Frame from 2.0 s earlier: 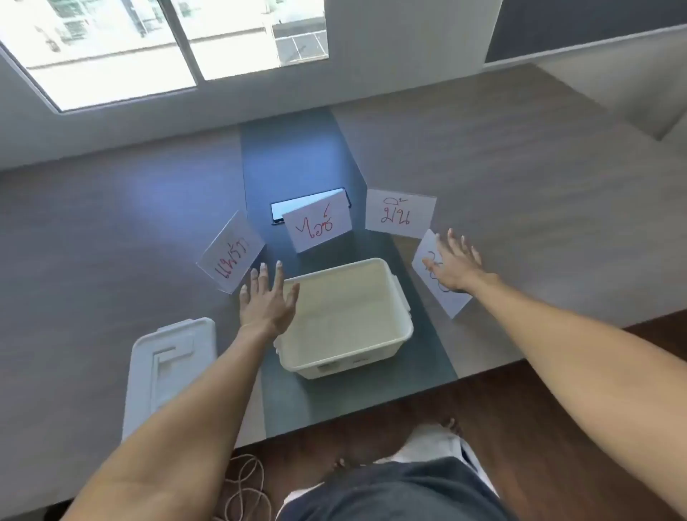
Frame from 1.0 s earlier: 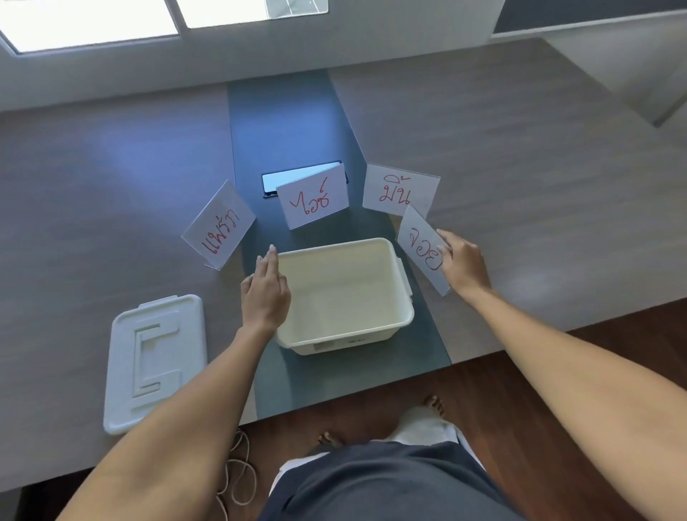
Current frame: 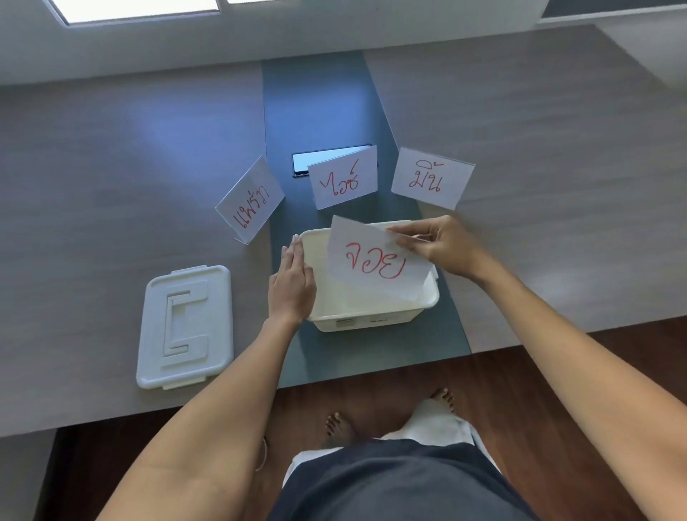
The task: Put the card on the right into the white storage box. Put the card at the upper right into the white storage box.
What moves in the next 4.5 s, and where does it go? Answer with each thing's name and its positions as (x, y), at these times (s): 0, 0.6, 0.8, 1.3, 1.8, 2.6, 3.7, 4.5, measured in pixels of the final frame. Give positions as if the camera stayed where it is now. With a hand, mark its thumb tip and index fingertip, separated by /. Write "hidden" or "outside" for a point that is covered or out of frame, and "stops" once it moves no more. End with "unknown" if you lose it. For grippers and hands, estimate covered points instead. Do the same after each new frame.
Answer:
white name card reading จอย: (378, 259) (360, 310) (368, 310) (368, 310) (368, 310) (368, 310) hidden hidden
white name card reading มิ้น: (432, 178) (432, 178) (432, 178) (432, 178) (429, 172) (433, 165) (368, 300) (371, 304)
right hand: (400, 240)/(391, 229) (397, 298)/(376, 301) (392, 273)/(375, 272) (420, 188)/(412, 170) (441, 183)/(448, 150) (465, 162)/(458, 154) (387, 291)/(376, 288) (348, 171)/(347, 156)

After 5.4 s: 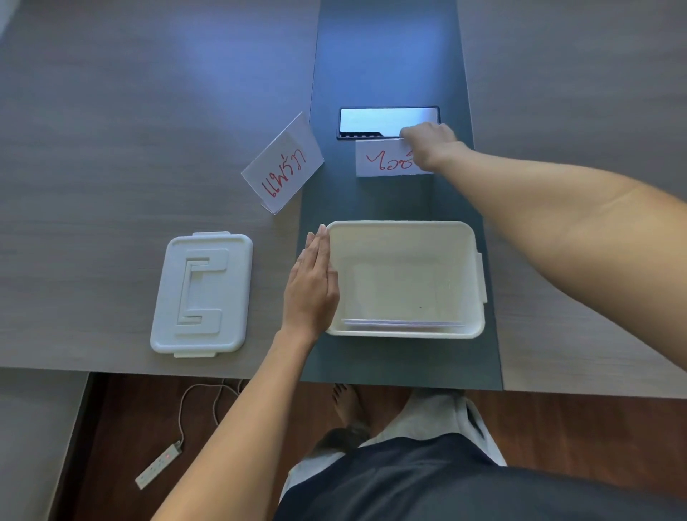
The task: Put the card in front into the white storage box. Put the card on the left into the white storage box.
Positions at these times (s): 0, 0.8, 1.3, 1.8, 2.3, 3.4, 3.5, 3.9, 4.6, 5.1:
white name card reading ไอซ์: (394, 157) (405, 178) (400, 308) (400, 318) (400, 318) (400, 318) (400, 318) (400, 318) hidden hidden
white name card reading แพรวา: (282, 164) (282, 164) (282, 164) (282, 164) (282, 164) (292, 148) (305, 145) (377, 164) (396, 315) (398, 315)
right hand: (430, 141)/(414, 139) (446, 160)/(440, 145) (431, 294)/(415, 283) (415, 299)/(402, 290) (331, 168)/(318, 163) (314, 125)/(310, 129) (328, 121)/(324, 122) (405, 143)/(401, 132) (421, 311)/(409, 303) (411, 257)/(398, 247)

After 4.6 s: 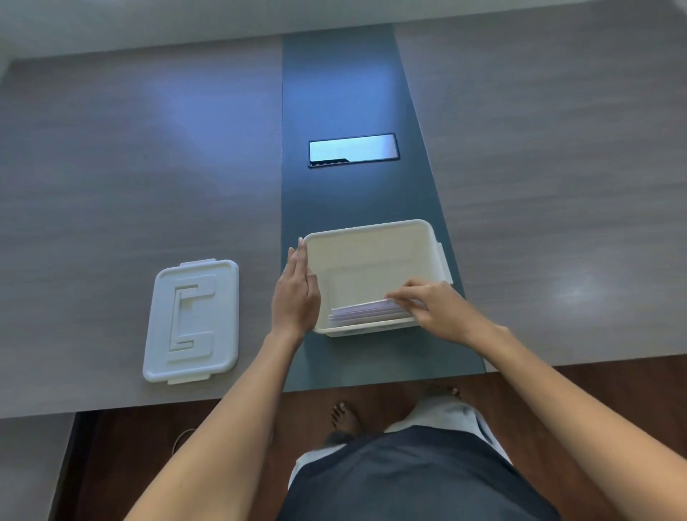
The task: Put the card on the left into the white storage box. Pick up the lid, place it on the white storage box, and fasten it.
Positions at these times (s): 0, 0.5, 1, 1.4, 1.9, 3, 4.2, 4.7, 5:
white storage box lid with handle: (192, 320) (192, 320) (192, 320) (192, 320) (186, 321) (243, 239) (378, 269) (376, 276) (375, 274)
left hand: (303, 272)/(301, 239) (304, 265)/(298, 241) (211, 308)/(183, 290) (164, 355)/(130, 366) (181, 363)/(165, 379) (191, 294)/(176, 296) (308, 268)/(288, 255) (308, 274)/(297, 266) (303, 276)/(311, 280)
right hand: (398, 301)/(386, 297) (382, 254)/(370, 247) (292, 239)/(277, 217) (214, 267)/(202, 252) (207, 283)/(202, 257) (273, 176)/(287, 183) (447, 245)/(453, 263) (441, 254)/(444, 272) (437, 254)/(428, 271)

